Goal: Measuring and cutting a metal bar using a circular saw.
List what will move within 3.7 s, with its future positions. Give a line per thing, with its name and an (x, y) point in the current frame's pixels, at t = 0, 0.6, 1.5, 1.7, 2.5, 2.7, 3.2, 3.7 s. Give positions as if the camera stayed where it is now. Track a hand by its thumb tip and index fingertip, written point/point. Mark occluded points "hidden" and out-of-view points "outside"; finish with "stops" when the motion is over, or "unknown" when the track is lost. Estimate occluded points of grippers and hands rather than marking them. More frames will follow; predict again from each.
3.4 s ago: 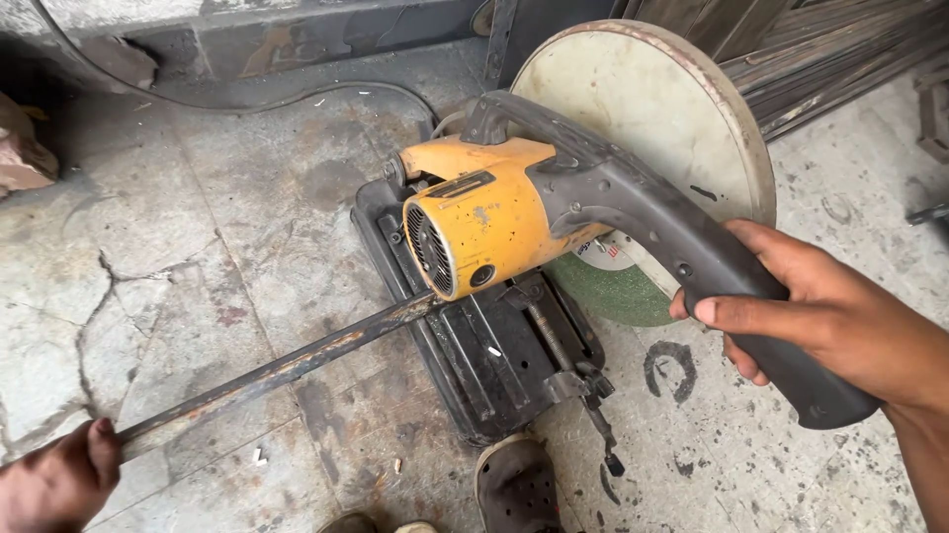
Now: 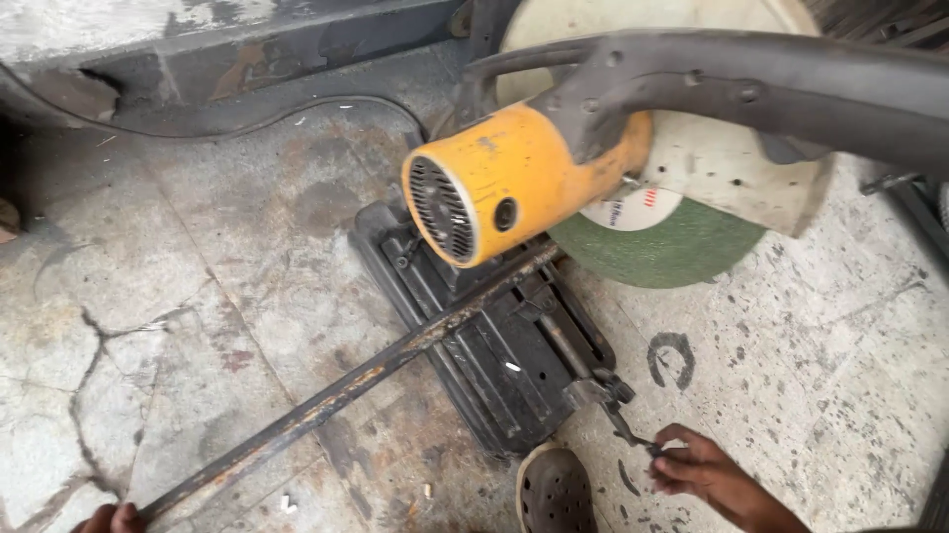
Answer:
vise crank handle: (641, 441) (630, 412) (628, 426) (621, 423) (620, 425) (616, 433) (631, 432) (619, 416)
left hand: (128, 491)/(125, 517) (125, 506)/(115, 520) (120, 508)/(115, 528) (117, 502)/(115, 523) (131, 510)/outside (131, 511)/(128, 527) (128, 503)/(118, 502) (165, 510)/(146, 475)
right hand: (660, 460)/(653, 456) (657, 395)/(652, 396) (649, 435)/(642, 443) (625, 425)/(617, 432) (603, 445)/(625, 456) (591, 452)/(624, 396) (649, 416)/(636, 417) (615, 434)/(614, 408)

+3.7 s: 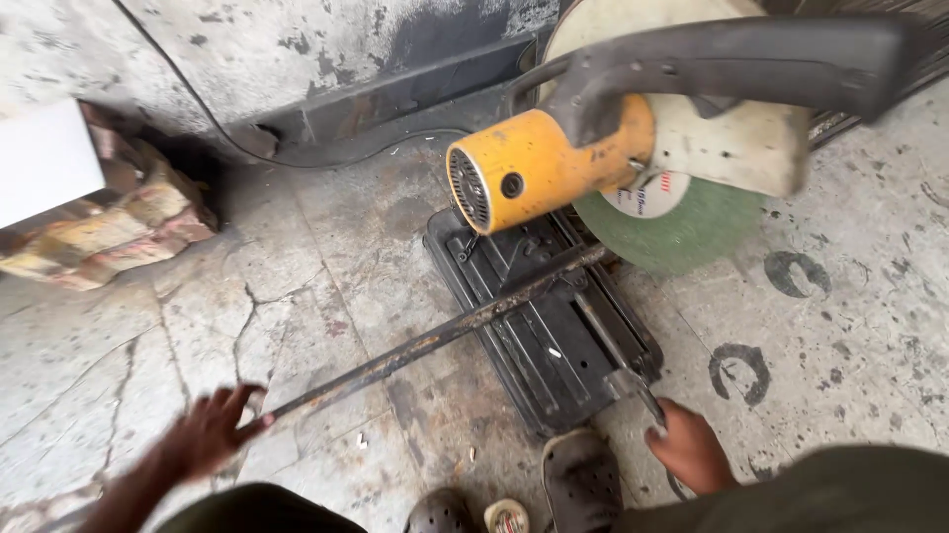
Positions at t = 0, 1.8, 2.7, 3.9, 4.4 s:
long metal bar: (408, 351) (358, 389) stops
yellow chop saw: (601, 163) (581, 154) (586, 233) stops
vise crank handle: (657, 415) (678, 435) stops
left hand: (272, 418)/(264, 397) (494, 171)/(424, 151) (512, 256)/(475, 226) (507, 254)/(473, 228) (512, 259)/(476, 236)
right hand: (650, 430)/(653, 407) outside (715, 333)/(700, 270) (718, 338)/(700, 267) (715, 344)/(699, 262)

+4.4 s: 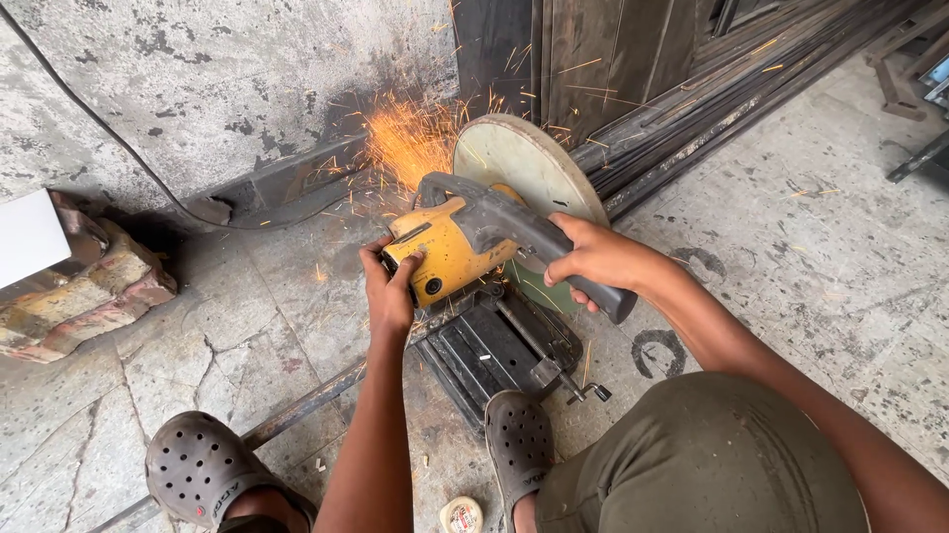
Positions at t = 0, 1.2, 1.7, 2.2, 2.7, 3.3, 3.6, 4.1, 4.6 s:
right hand: (551, 280)/(544, 230) (552, 282)/(542, 248) (555, 283)/(545, 249) (556, 285)/(545, 247) (552, 280)/(544, 243) (552, 281)/(543, 244) (552, 281)/(544, 241) (552, 284)/(546, 241) (553, 284)/(549, 233)

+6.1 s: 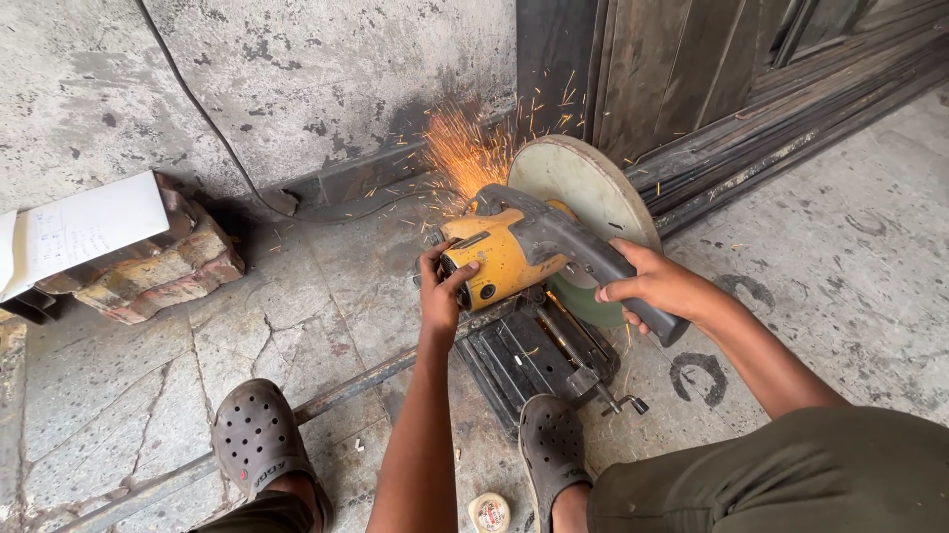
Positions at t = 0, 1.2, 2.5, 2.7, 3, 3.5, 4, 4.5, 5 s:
long metal bar: (348, 389) (348, 389) (362, 380) stops
yellow chop saw: (541, 255) (541, 254) (539, 252) (538, 252) (540, 252) (538, 253) (537, 255) (539, 251) (547, 193)
left hand: (472, 263)/(448, 243) (473, 263)/(448, 245) (303, 408)/(300, 408) (303, 407)/(302, 403) (304, 407)/(303, 406) (303, 407)/(303, 407) (304, 406)/(303, 407) (305, 406)/(304, 403) (305, 408)/(308, 393)
right hand: (602, 295)/(595, 259) (601, 299)/(595, 260) (601, 296)/(592, 260) (602, 296)/(591, 261) (603, 298)/(592, 258) (602, 301)/(591, 264) (603, 305)/(591, 264) (611, 289)/(597, 261) (614, 382)/(623, 382)

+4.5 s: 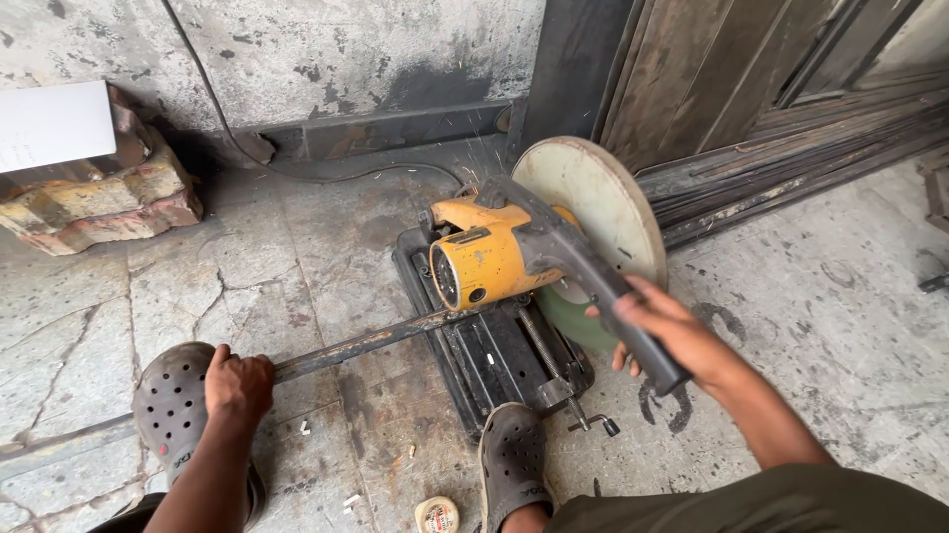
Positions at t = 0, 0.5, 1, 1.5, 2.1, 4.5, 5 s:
long metal bar: (323, 358) (326, 352) (367, 333) (376, 329) (377, 334) (506, 376) (501, 398)
yellow chop saw: (534, 252) (551, 177) stops
vise crank handle: (593, 423) (596, 421) (589, 405) (583, 408) (591, 419) hidden hidden
left hand: (252, 381)/(251, 377) (252, 382)/(258, 366) (250, 391)/(267, 366) (250, 381)/(269, 369) (247, 382)/(257, 380) unknown
right hand: (621, 309)/(606, 275) (590, 399)/(596, 400) (568, 406)/(579, 418) (567, 425)/(571, 424) (591, 407)/(593, 388) (515, 352)/(497, 339) (522, 349)/(512, 348)

